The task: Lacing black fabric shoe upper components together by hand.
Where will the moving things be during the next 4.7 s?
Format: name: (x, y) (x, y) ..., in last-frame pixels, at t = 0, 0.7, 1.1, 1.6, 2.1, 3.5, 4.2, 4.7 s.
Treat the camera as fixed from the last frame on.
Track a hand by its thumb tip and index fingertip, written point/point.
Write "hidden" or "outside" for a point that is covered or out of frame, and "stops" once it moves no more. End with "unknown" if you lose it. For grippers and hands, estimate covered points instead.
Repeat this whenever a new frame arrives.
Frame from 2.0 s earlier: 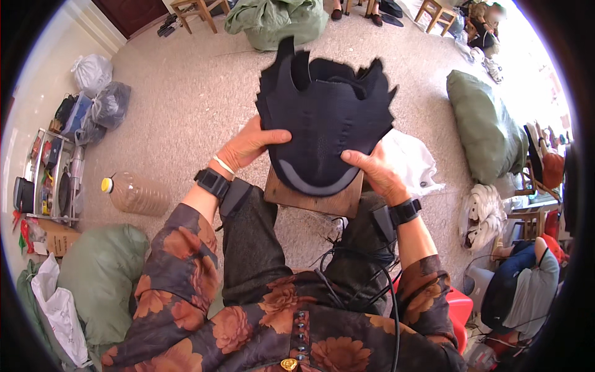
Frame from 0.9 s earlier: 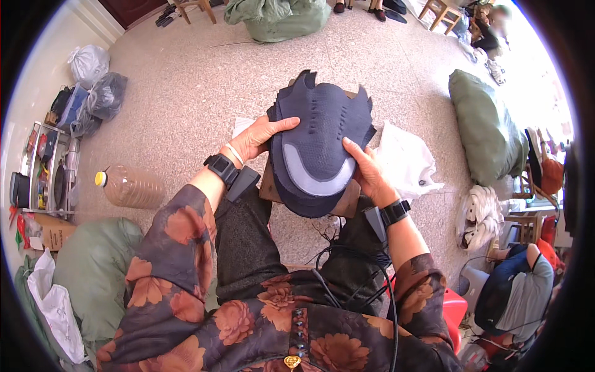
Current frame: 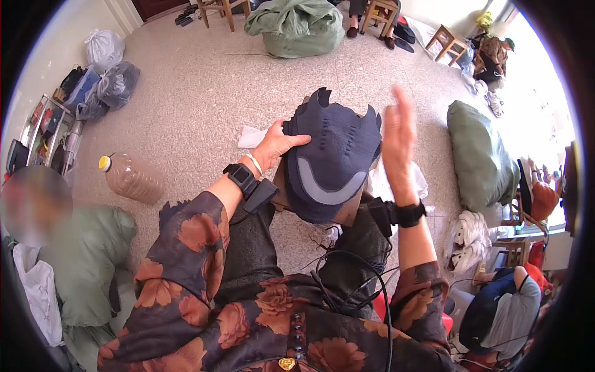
left hand: (309, 138)/(296, 125) (312, 137)/(291, 122) (311, 145)/(311, 136) (294, 135)/(274, 126) (290, 122)/(293, 120) (287, 117)/(290, 115) (320, 162)/(323, 162) (314, 161)/(322, 158)
right hand: (386, 110)/(394, 90) (323, 163)/(325, 135) (326, 151)/(331, 125) (333, 148)/(343, 123) (268, 215)/(271, 207) (257, 203)/(258, 199) (302, 177)/(300, 178) (282, 197)/(277, 198)

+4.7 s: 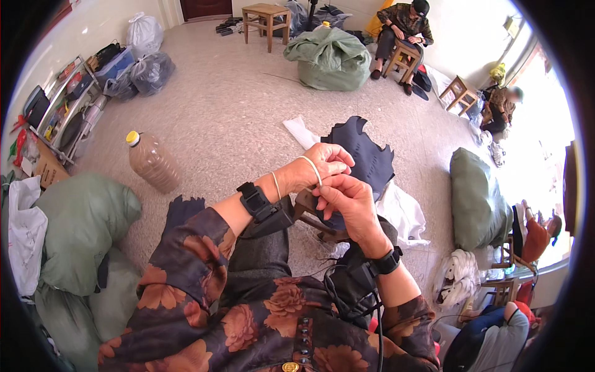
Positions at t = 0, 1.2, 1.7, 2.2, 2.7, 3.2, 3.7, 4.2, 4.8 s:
pale rubber band: (314, 171) (318, 171) (317, 175) (320, 176) (319, 173) (315, 174) (315, 177) (329, 192) (372, 191)
left hand: (346, 166)/(352, 165) (339, 159)/(342, 157) (341, 178)/(355, 175) (349, 171)/(358, 171) (350, 167)/(355, 165) (346, 159)/(351, 160) (341, 161)/(347, 160) (333, 208)/(352, 206) (331, 121)/(352, 122)
right hand: (323, 187)/(318, 188) (340, 176)/(331, 180) (331, 190)/(325, 193) (329, 186)/(322, 190) (321, 191)/(320, 192) (322, 184)/(318, 185) (319, 191)/(317, 190) (363, 184)/(360, 197) (378, 190)/(368, 171)

